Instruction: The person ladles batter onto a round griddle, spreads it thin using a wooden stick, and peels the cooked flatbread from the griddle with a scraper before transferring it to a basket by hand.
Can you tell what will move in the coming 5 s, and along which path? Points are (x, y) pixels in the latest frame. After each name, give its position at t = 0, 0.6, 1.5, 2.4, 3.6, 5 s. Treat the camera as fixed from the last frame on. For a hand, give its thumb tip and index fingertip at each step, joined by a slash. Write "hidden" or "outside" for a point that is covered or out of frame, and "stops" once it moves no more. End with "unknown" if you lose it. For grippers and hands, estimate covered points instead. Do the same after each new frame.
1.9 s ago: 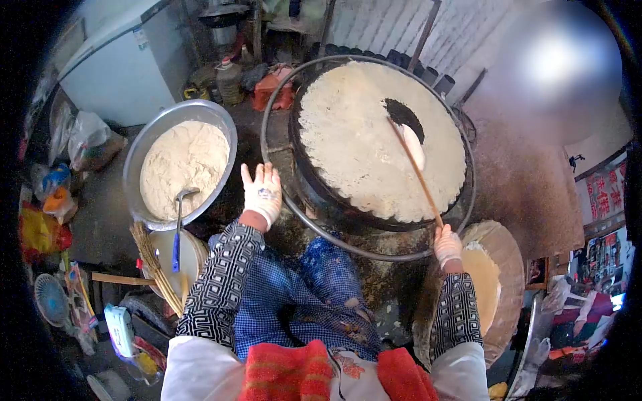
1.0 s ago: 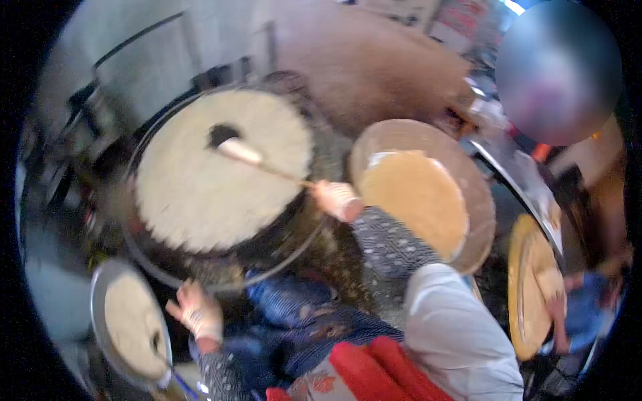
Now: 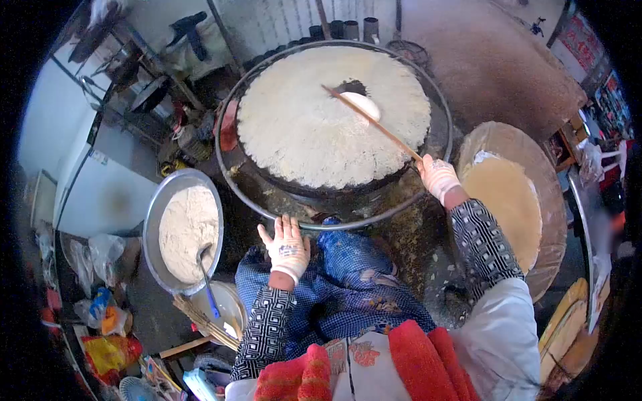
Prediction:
thin wooden spreading stick: (373, 122) (385, 134) (388, 132) (386, 140) (357, 156) (306, 172)
metal ladle with blue handle: (206, 276) (206, 276) (206, 276) (206, 276) (201, 276) (269, 137)
round rotating griddle with ring rail: (334, 130) (336, 134) (342, 126) (329, 129) (325, 120) (325, 120)
lump of white dough: (360, 106) (364, 109) (363, 108) (344, 105) (333, 89) (261, 116)
left hand: (304, 239)/(291, 219) (267, 211)/(257, 193) (301, 231)/(299, 221) (245, 195)/(246, 196) (213, 303)/(200, 290) (285, 150)/(292, 154)
right hand: (421, 165)/(427, 163) (425, 172)/(431, 173) (431, 175)/(434, 171) (407, 204)/(407, 193) (363, 196)/(362, 186) (341, 223)/(339, 210)

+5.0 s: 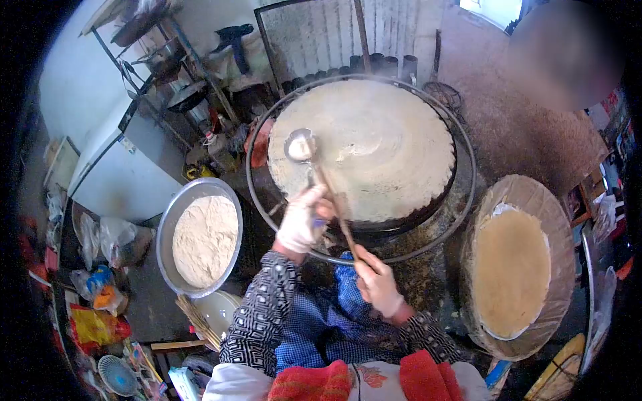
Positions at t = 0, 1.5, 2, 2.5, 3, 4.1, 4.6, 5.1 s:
thin wooden spreading stick: (335, 209) hidden (348, 214) (369, 187) (415, 181) (395, 168) (396, 184) (412, 164)
metal ladle with blue handle: (309, 175) (222, 266) stops
round rotating griddle with ring rail: (361, 160) (363, 164) (379, 168) (370, 167) (360, 167) stops
left hand: (319, 187)/(325, 191) (256, 229)/(257, 210) (338, 265)/(334, 260) (315, 297)/(312, 277) (256, 233)/(253, 210) (314, 257)/(310, 248) (383, 279)/(371, 260) (387, 278)/(374, 260)
right hand: (360, 262)/(359, 249) (336, 255)/(335, 241) (372, 270)/(369, 253) (388, 247)/(389, 232) (414, 239)/(417, 225) (413, 224)/(411, 209) (424, 248)/(424, 234) (425, 220)/(424, 210)

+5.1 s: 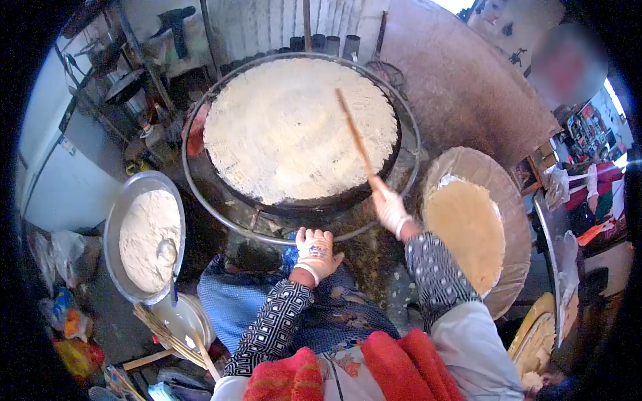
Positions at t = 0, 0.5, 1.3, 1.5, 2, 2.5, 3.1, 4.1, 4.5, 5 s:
thin wooden spreading stick: (356, 137) (314, 194) (388, 106) (368, 145) (219, 331) (183, 358) (183, 358) hidden hidden hidden
wide flat wooden stick: (208, 361) (208, 361) (208, 361) (208, 361) (208, 361) (225, 379) (208, 281) (401, 222) (338, 203) (244, 228)
left hand: (342, 255)/(325, 238) (278, 245)/(271, 236) (193, 184)/(196, 180) (215, 209)/(214, 211) (330, 304)/(320, 288) (319, 312)/(311, 302) (316, 290)/(314, 279) (402, 223)/(407, 185) (334, 188)/(333, 150) (237, 217)/(219, 179)
right hand: (374, 193)/(372, 183) (373, 237)/(367, 224) (408, 144)/(407, 135) (393, 201)/(393, 185) (302, 362)/(300, 357) (214, 394)/(217, 390) outside/(349, 392) (415, 306)/(421, 283) (372, 263)/(368, 246) (303, 275)/(298, 249)

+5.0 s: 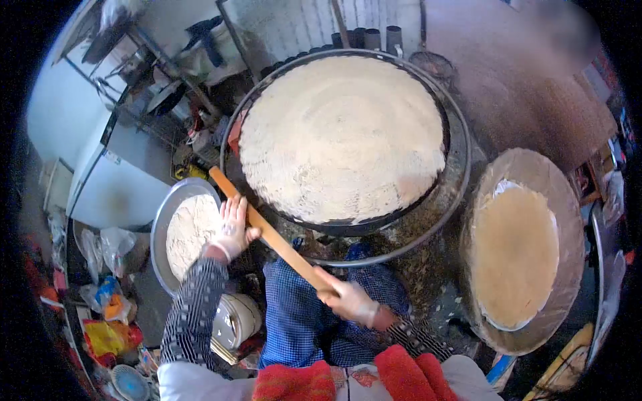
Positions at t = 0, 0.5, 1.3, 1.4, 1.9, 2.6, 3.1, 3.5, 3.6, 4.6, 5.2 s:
wide flat wooden stick: (276, 241) (425, 218) (394, 220) (438, 230) (314, 196) (379, 207) (390, 252) (375, 212) (422, 203) (392, 183) (263, 316)
left hand: (267, 231)/(247, 193) (417, 206)/(421, 162) (386, 238)/(382, 181) (431, 226)/(436, 177) (300, 184)/(287, 150) (333, 271)/(320, 257) (384, 272)/(382, 224) (382, 251)/(372, 194) (417, 236)/(417, 179) (268, 247)/(262, 233) (356, 324)/(351, 312)
right hand: (325, 297)/(323, 269) (424, 299)/(428, 279) (394, 324)/(408, 299) (413, 317)/(430, 295) (340, 260)/(344, 235) (404, 277)/(408, 256) (399, 341)/(405, 321) (400, 320)/(411, 296) (421, 310)/(434, 286) (434, 263)/(435, 239) (335, 373)/(326, 353)

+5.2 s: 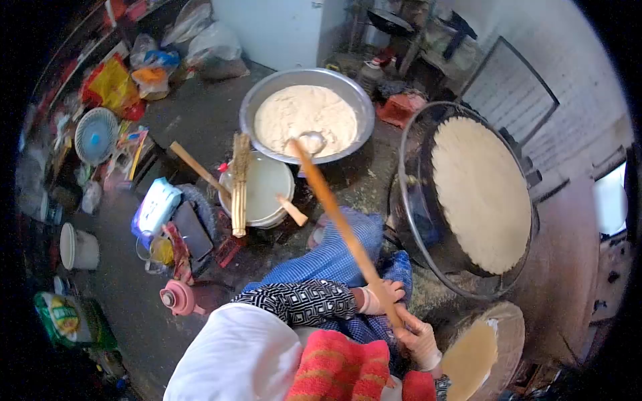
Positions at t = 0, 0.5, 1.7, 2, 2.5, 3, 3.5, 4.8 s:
wide flat wooden stick: (348, 236) (313, 219) stops
blue scraper: outside outside (467, 284) (478, 244) (467, 226) (466, 230) (464, 232) (455, 186)
left hand: (397, 306)/(399, 295) (400, 264)/(400, 256) (415, 304)/(428, 296) (397, 205)/(412, 196) (401, 130)/(408, 129) (433, 293)/(438, 285) (384, 239)/(387, 210) (386, 164)/(389, 144)
right hand: (397, 329)/(400, 308) (372, 313)/(406, 280) (463, 297)/(468, 288) (471, 255)/(476, 249) (469, 239)/(471, 235) (469, 240)/(471, 239) (471, 238)/(472, 238) (461, 208)/(462, 195)

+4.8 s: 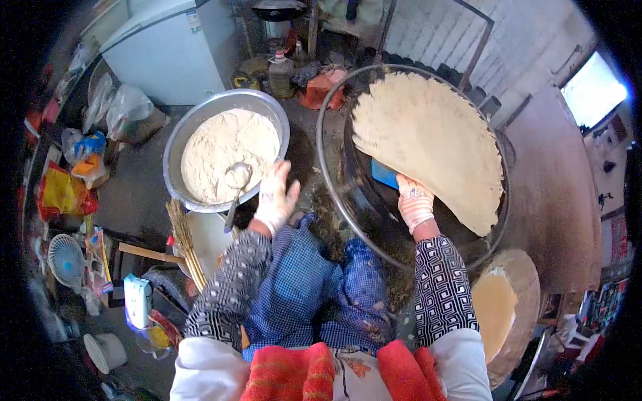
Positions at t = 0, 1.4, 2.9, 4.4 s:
blue scraper: (385, 173) (394, 168) (458, 146) outside
large thin flatbread: (429, 145) (438, 142) (477, 129) (456, 168)
left hand: (296, 186)/(288, 165) (316, 177)/(319, 159) (350, 270)/(355, 255) (350, 229)/(358, 213)
right hand: (405, 191)/(400, 176) (407, 183)/(406, 173) (456, 161)/(457, 155) (408, 354)/(423, 350)

